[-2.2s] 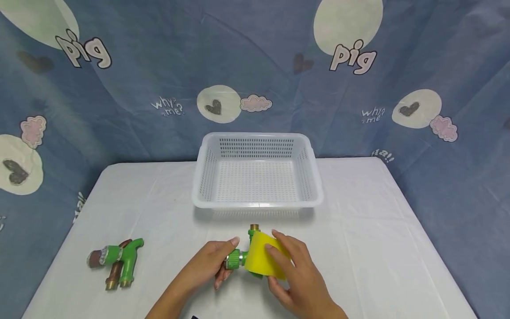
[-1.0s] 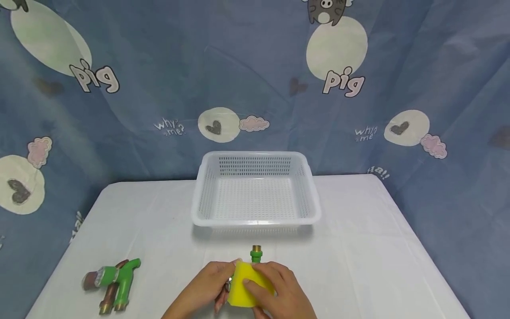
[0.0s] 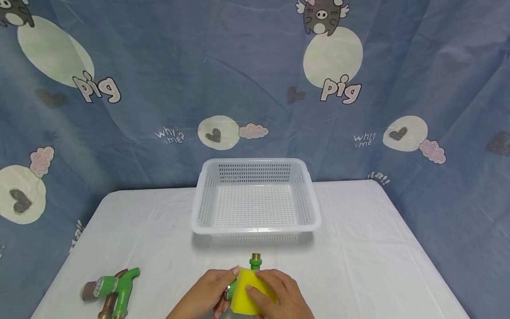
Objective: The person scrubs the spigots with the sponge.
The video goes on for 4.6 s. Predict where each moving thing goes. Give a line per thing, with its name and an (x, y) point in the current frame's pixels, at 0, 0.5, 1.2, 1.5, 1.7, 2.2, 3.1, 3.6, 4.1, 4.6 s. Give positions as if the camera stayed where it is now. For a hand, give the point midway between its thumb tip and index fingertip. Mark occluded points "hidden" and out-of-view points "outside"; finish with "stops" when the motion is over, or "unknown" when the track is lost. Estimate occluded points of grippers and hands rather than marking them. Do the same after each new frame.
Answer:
yellow sponge: (251, 293) (271, 279) (265, 283) (278, 276) (274, 281) (276, 280) (275, 279) (276, 280) (271, 283) (281, 281)
green spigot: (253, 269) (247, 282) stops
right hand: (240, 299) (260, 285) (256, 287) (269, 281) (266, 284) (269, 283) (267, 282) (268, 282) (263, 284) (271, 280)

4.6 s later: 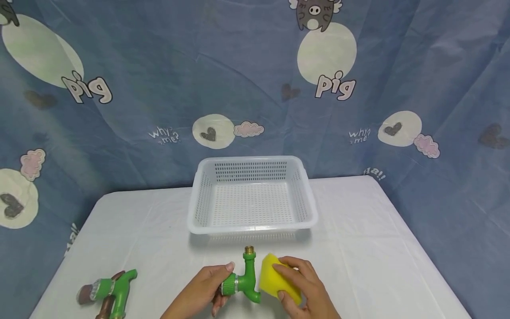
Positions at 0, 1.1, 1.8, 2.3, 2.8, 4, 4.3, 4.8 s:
yellow sponge: (278, 279) (266, 279) (264, 297) (262, 291) (282, 268) (287, 264) (301, 265) (308, 271)
green spigot: (245, 281) (243, 277) (245, 273) (243, 271) (251, 278) (261, 283) (265, 246) (283, 199)
left hand: (225, 276) (227, 275) (230, 274) (229, 273) (234, 279) (242, 279) (247, 246) (265, 201)
right hand: (268, 278) (259, 280) (254, 297) (252, 295) (274, 271) (279, 266) (292, 265) unknown

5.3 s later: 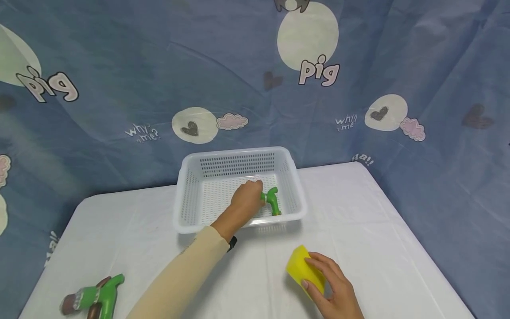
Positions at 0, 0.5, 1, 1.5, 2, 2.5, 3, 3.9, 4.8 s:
yellow sponge: (304, 270) (303, 270) (301, 269) (299, 270) (297, 270) (295, 269) (287, 268) (262, 275) (263, 268)
green spigot: (104, 295) (104, 295) (104, 295) (104, 295) (104, 295) (104, 296) (154, 284) (236, 283) (240, 286)
left hand: (255, 198) (255, 202) (256, 193) (197, 197) (89, 270) (92, 301) (140, 285) (220, 281) (224, 284)
right hand: (295, 268) (294, 268) (293, 267) (292, 267) (288, 266) (286, 268) (278, 266) (250, 281) (253, 272)

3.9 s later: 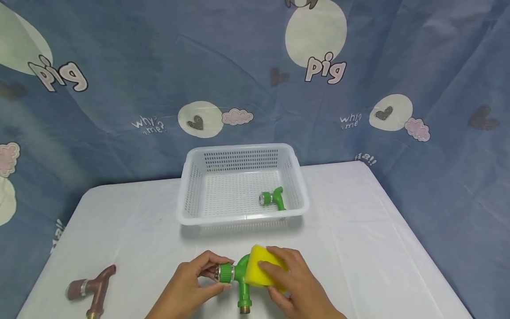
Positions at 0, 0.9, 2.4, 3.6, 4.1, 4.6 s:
yellow sponge: (265, 268) (266, 261) (239, 285) (247, 280) (260, 270) (253, 275)
green spigot: (240, 275) (244, 278) hidden (248, 301) (244, 282) (244, 286)
right hand: (254, 274) (256, 265) (232, 291) (238, 284) (250, 274) (244, 279)

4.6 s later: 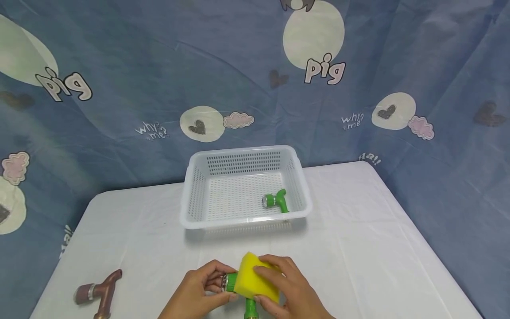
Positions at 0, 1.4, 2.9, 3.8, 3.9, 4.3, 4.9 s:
yellow sponge: (256, 277) (264, 271) (267, 265) (265, 266) (268, 262) (265, 272) (272, 262)
right hand: (246, 282) (257, 274) (261, 267) (258, 269) (263, 265) (260, 274) (265, 264)

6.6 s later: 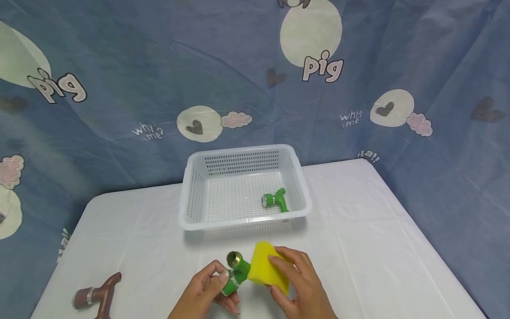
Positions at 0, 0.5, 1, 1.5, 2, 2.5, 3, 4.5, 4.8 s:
yellow sponge: (269, 267) (248, 285) (264, 276) (261, 268) (271, 264) (256, 267) (271, 255) (254, 264) (261, 262)
green spigot: (238, 273) (242, 255) (245, 266) (241, 264) (242, 262) (237, 257) (238, 259) stops
left hand: (222, 276) (228, 274) (233, 279) (231, 275) (229, 274) (228, 270) (223, 271) (224, 275) (221, 275)
right hand: (262, 270) (245, 288) (256, 279) (254, 273) (262, 266) (250, 271) (262, 258) (247, 267) (253, 263)

